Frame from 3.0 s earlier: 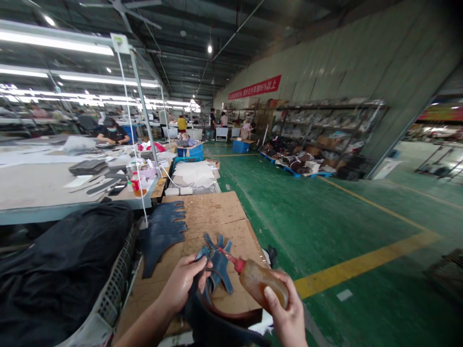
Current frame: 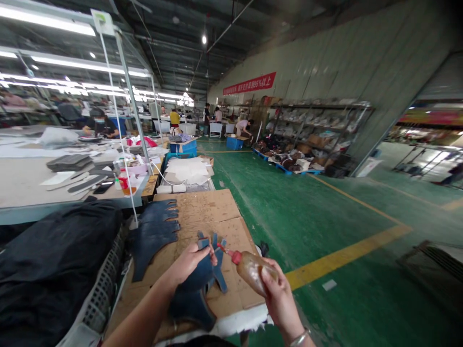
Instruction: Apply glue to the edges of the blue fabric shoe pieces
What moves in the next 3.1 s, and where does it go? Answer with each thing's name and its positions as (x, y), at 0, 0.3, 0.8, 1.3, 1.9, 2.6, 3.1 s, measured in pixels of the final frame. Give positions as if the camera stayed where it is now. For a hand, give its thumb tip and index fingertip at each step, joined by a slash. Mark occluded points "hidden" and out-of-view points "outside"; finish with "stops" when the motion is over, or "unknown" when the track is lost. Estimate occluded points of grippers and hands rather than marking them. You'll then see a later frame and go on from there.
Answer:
glue squeeze bottle with red nozzle: (253, 271) (255, 273) (264, 274) (262, 279) (259, 286) (272, 281) (257, 302)
blue fabric shoe piece: (194, 286) (199, 286) (198, 298) (196, 304) (194, 307) (187, 302) (186, 304)
left hand: (215, 246)/(214, 258) (216, 255)/(215, 267) (217, 262)/(216, 274) (219, 267)/(219, 280) (219, 269)/(217, 283) (217, 269)/(219, 273) (196, 272)/(214, 261)
right hand: (263, 271)/(261, 261) (260, 276)/(261, 267) (267, 280)/(268, 269) (264, 287)/(265, 273) (264, 295)/(265, 280) (279, 282)/(278, 270) (267, 299)/(262, 287)

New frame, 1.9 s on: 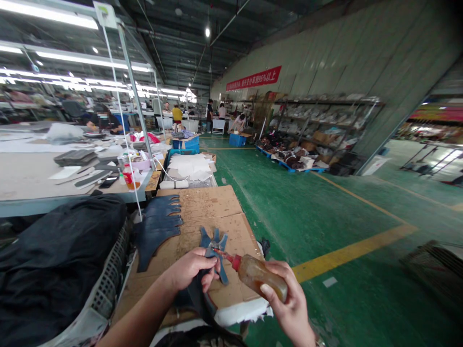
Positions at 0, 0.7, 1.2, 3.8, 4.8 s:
glue squeeze bottle with red nozzle: (260, 277) (272, 273) (257, 292) hidden hidden
blue fabric shoe piece: (197, 294) (190, 291) (188, 292) hidden (155, 243)
left hand: (220, 260)/(219, 273) (219, 260)/(220, 264) (198, 263)/(216, 253) unknown
right hand: (264, 285)/(265, 272) (279, 274)/(278, 263) (267, 289)/(263, 278) unknown

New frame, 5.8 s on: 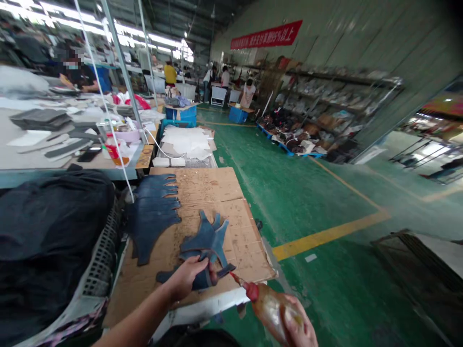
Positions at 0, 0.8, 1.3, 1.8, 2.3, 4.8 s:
glue squeeze bottle with red nozzle: hidden outside (315, 339) (310, 340) (298, 324) hidden
blue fabric shoe piece: (199, 278) outside outside (197, 330) (208, 318) hidden
left hand: (211, 257)/(212, 271) (253, 346)/outside (255, 346)/outside (215, 316)/(229, 305) (208, 300)/(222, 294) unknown

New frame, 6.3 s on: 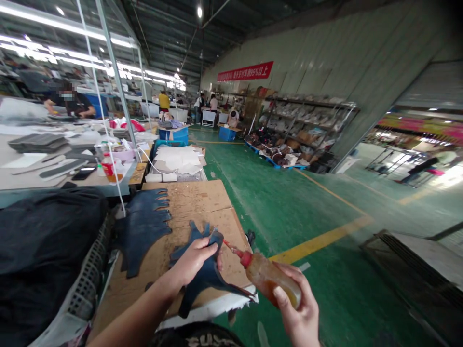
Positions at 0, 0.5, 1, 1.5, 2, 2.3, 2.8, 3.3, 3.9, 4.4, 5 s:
glue squeeze bottle with red nozzle: (271, 280) (268, 281) (261, 274) (265, 277) (272, 281) (267, 283) (274, 270) (276, 280) (272, 276) (267, 281) (258, 277)
blue fabric shoe piece: (205, 276) (204, 287) (205, 292) (207, 291) (207, 290) (210, 293) (213, 287) (201, 269) (198, 267) (186, 280) (186, 277)
left hand: (222, 246)/(223, 256) (220, 248)/(218, 256) (223, 252)/(219, 262) (225, 252)/(219, 263) (223, 251)/(219, 260) (225, 251)/(221, 259) (233, 257)/(227, 268) (210, 247)/(223, 249) (207, 249)/(220, 251) (204, 250)/(216, 251) (198, 254)/(206, 255)
right hand: (274, 286)/(277, 272) (269, 289)/(272, 274) (265, 283)/(270, 269) (267, 285)/(272, 272) (274, 289)/(277, 276) (272, 292)/(274, 277) (277, 277)/(280, 266) (285, 281)/(281, 269) (279, 278)/(275, 267) (274, 284)/(268, 271) (264, 277)/(262, 268)

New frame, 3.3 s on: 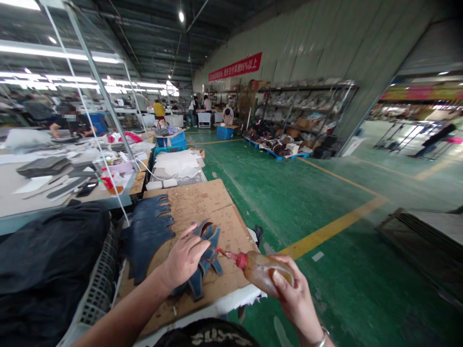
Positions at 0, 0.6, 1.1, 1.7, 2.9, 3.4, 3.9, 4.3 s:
glue squeeze bottle with red nozzle: (266, 274) (262, 270) (257, 275) (250, 273) (174, 276) (163, 264) (154, 261) (172, 260)
blue fabric shoe piece: (190, 270) (187, 269) (176, 282) (176, 280) (147, 253) (135, 260) (135, 260) (140, 269)
left hand: (198, 248)/(212, 248) (195, 250)/(210, 250) (193, 251)/(206, 251) (187, 256)/(197, 256) unknown
right hand: (273, 275)/(271, 262) (268, 271)/(267, 261) (263, 279)/(259, 265) (255, 272)/(255, 263) (173, 267)/(176, 251) (159, 253)/(172, 248) (152, 251)/(160, 250) (172, 250)/(176, 250)

